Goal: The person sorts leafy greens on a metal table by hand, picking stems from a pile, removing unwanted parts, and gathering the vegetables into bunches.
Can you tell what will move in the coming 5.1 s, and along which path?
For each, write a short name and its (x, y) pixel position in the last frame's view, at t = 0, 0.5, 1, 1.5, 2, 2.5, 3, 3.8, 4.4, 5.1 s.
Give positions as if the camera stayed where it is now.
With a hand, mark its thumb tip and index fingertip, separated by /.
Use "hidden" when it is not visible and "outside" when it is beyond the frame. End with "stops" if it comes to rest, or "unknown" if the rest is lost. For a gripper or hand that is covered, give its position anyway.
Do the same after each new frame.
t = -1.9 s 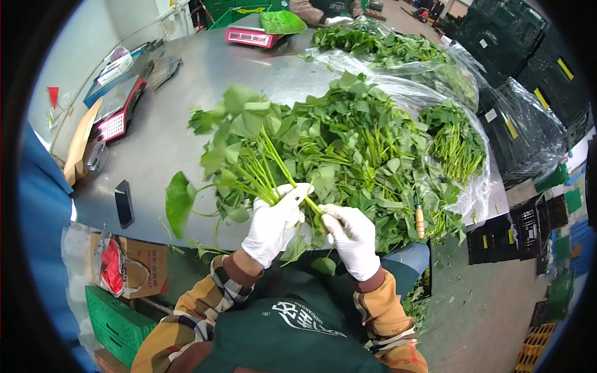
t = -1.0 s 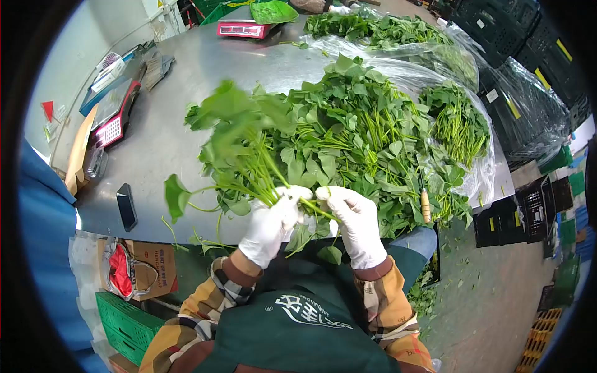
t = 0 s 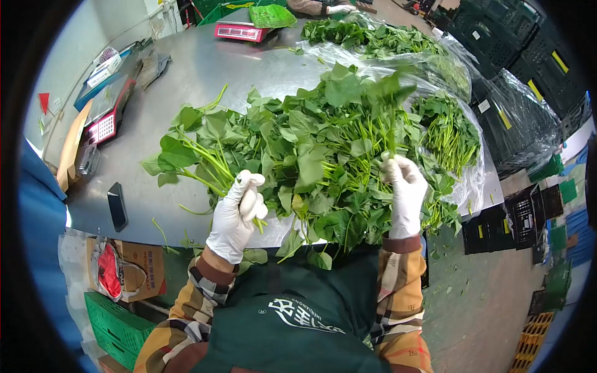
bunch of leafy greens: (198, 164) (212, 163) (194, 187) (204, 204) (189, 176) (233, 183) (184, 182) (219, 178) (195, 180) (220, 167)
leafy green stem: (390, 112) (229, 152) hidden hidden hidden hidden hidden hidden hidden hidden
leafy green stem: hidden hidden (389, 103) (222, 228) hidden hidden hidden hidden hidden hidden
leafy green stem: hidden hidden hidden hidden (305, 184) (283, 159) hidden hidden hidden hidden
leafy green stem: hidden hidden hidden hidden (324, 203) (324, 203) (299, 195) (245, 173) hidden hidden
leafy green stem: hidden hidden hidden hidden hidden hidden hidden (319, 199) (318, 197) (246, 194)
left hand: (241, 174)/(257, 180) (266, 189)/(283, 184) (255, 191)/(267, 194) (268, 195)/(285, 185) (234, 186)/(251, 183) (287, 210)/(298, 196) (226, 186)/(237, 177) (274, 207)/(283, 203) (231, 188)/(244, 196) (261, 194)/(271, 182)
right hand: (391, 162)/(389, 157) (326, 196)/(329, 184) (382, 158)/(374, 156) (358, 189)/(347, 184) (355, 192)/(354, 184) (305, 228)/(298, 227) (354, 190)/(355, 182) (300, 217)/(295, 213) (353, 203)/(354, 193) (301, 212)/(299, 198)

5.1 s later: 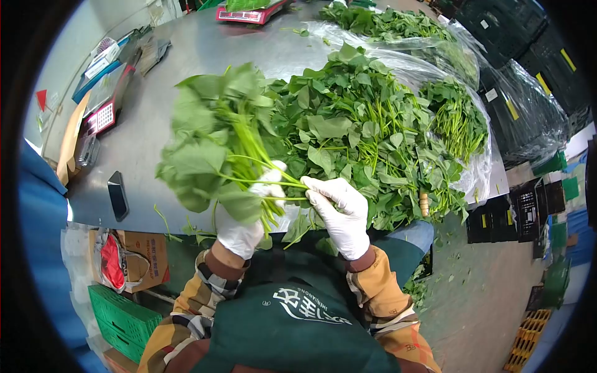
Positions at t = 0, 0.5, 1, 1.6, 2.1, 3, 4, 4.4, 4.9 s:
bunch of leafy greens: (224, 149) (188, 152) (185, 157) (221, 165) (221, 162) (168, 164) (185, 163) (194, 163) (210, 162)
leafy green stem: hidden hidden (323, 143) (327, 106) (251, 154) hidden hidden hidden hidden
leafy green stem: hidden hidden hidden hidden hidden (323, 110) (206, 120) (215, 121) hidden
leafy green stem: hidden hidden hidden hidden hidden hidden (353, 131) (332, 136) (240, 169)
left hand: (268, 176)/(279, 164) (226, 158)/(228, 144) (217, 161)/(225, 151) (275, 185)/(274, 175) (274, 187)/(272, 178) (209, 167)/(220, 157) (212, 164)/(219, 169) (218, 165)/(227, 158) (257, 181)/(257, 169)
right hand: (311, 196)/(309, 180) (312, 164)/(322, 134) (344, 153)/(346, 145) (336, 170)/(336, 164) (308, 196)/(311, 192) (353, 135)/(352, 135) (364, 149)/(368, 147) (365, 151)/(364, 151) (300, 202)/(297, 189)

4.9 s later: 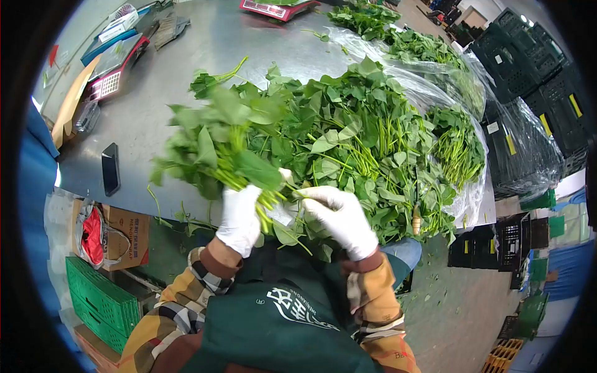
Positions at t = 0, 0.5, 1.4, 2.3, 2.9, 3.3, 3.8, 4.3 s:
bunch of leafy greens: (222, 151) (163, 134) (254, 148) (206, 138) (206, 142) (207, 141) (192, 143) (222, 150)
leafy green stem: hidden (349, 126) (296, 146) hidden hidden hidden hidden hidden
leafy green stem: hidden hidden hidden (348, 130) (340, 127) (231, 120) hidden hidden
leafy green stem: hidden hidden hidden hidden hidden hidden (349, 141) (321, 127)
left hand: (268, 178)/(270, 166) (221, 149)/(223, 139) (280, 196)/(285, 186) (242, 164)/(255, 148) (256, 171)/(258, 162) (256, 169)/(260, 158) (239, 166)/(245, 159) (273, 177)/(274, 169)
right hand: (308, 205)/(306, 192) (375, 161)/(371, 158) (307, 203)/(300, 195) (354, 172)/(349, 169) (338, 177)/(330, 170) (332, 182)/(327, 180) (372, 164)/(374, 157) (336, 181)/(344, 169)

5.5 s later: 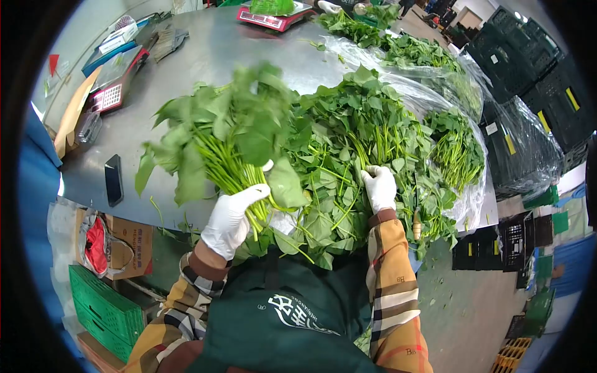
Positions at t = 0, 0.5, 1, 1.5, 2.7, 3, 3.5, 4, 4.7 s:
bunch of leafy greens: (224, 147) (202, 146) (226, 151) (196, 149) (217, 147) (257, 156) (244, 159) (217, 146) (214, 147)
leafy green stem: (358, 145) (348, 136) (286, 150) hidden hidden hidden hidden hidden hidden
leafy green stem: hidden hidden hidden (377, 138) (383, 108) (297, 145) hidden hidden hidden
left hand: (262, 188)/(262, 164) (248, 174)/(249, 164) (271, 187)/(277, 179) (242, 175)/(248, 171) (265, 185)/(267, 172) (296, 202)/(295, 185) (273, 190)/(284, 183) (263, 166)/(269, 157) (246, 169)/(248, 153)
right hand: (362, 173)/(370, 170) (366, 173)/(364, 166) (320, 200)/(318, 189) (369, 163)/(372, 161) (370, 147)/(367, 142) (306, 197)/(311, 193) (297, 219)/(301, 212) (301, 203)/(302, 182) (381, 162)/(387, 159)

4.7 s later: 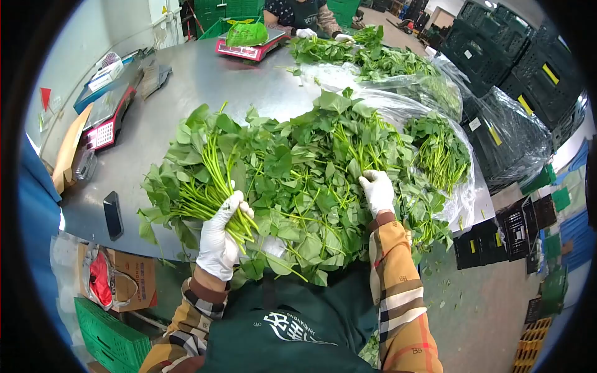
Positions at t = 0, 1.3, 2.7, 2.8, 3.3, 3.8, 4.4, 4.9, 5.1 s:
bunch of leafy greens: (201, 182) (227, 183) (220, 191) (211, 188) (232, 189) (237, 185) (233, 188) (195, 177) (225, 180)
leafy green stem: (359, 151) (268, 167) hidden hidden hidden hidden hidden hidden hidden
leafy green stem: hidden hidden (325, 158) (430, 143) hidden hidden hidden hidden hidden
leafy green stem: hidden hidden hidden hidden (335, 157) (304, 143) (262, 176) (225, 170) hidden
left hand: (230, 199)/(232, 185) (266, 217)/(266, 207) (260, 210)/(263, 202) (249, 203)/(251, 195) (267, 215)/(270, 208) (269, 210)/(273, 199) (274, 218)/(273, 205) (245, 201)/(241, 189) (264, 207)/(263, 194)
right hand: (362, 177)/(368, 173) (282, 222)/(287, 204) (337, 208)/(336, 204) (431, 207)/(422, 198) (347, 183)/(351, 179) (317, 202)/(322, 192) (288, 225)/(289, 215) (310, 228)/(317, 206) (292, 226)/(306, 189)

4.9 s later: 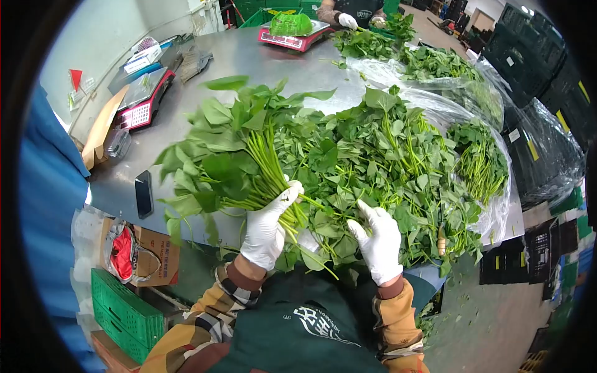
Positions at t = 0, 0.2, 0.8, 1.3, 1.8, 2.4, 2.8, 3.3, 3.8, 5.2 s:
bunch of leafy greens: (238, 163) (270, 170) (278, 173) (276, 176) (268, 181) (264, 187) (264, 192) (285, 193) (249, 179) (264, 186)
leafy green stem: hidden hidden (411, 140) (407, 139) (312, 173) hidden hidden hidden hidden hidden
leafy green stem: hidden hidden hidden hidden hidden (404, 175) (419, 146) (344, 179) (290, 152) hidden
leafy green stem: hidden hidden hidden hidden hidden hidden (385, 140) (385, 140) (385, 140) (297, 179)
left hand: (288, 193)/(285, 180) (308, 201)/(308, 187) (306, 204)/(310, 194) (308, 207)/(313, 198) (318, 217)/(323, 205) (305, 209)/(314, 205) (308, 212)/(313, 205) (331, 232)/(331, 219) (293, 196)/(298, 191) (313, 219)/(318, 207)
right hand: (351, 227)/(361, 205) (337, 224)/(355, 187) (420, 168)/(422, 163) (408, 177)/(402, 170) (328, 224)/(329, 221) (429, 181)/(429, 174) (414, 169)/(417, 167) (338, 215)/(340, 211) (360, 234)/(363, 235) (330, 224)/(324, 222)

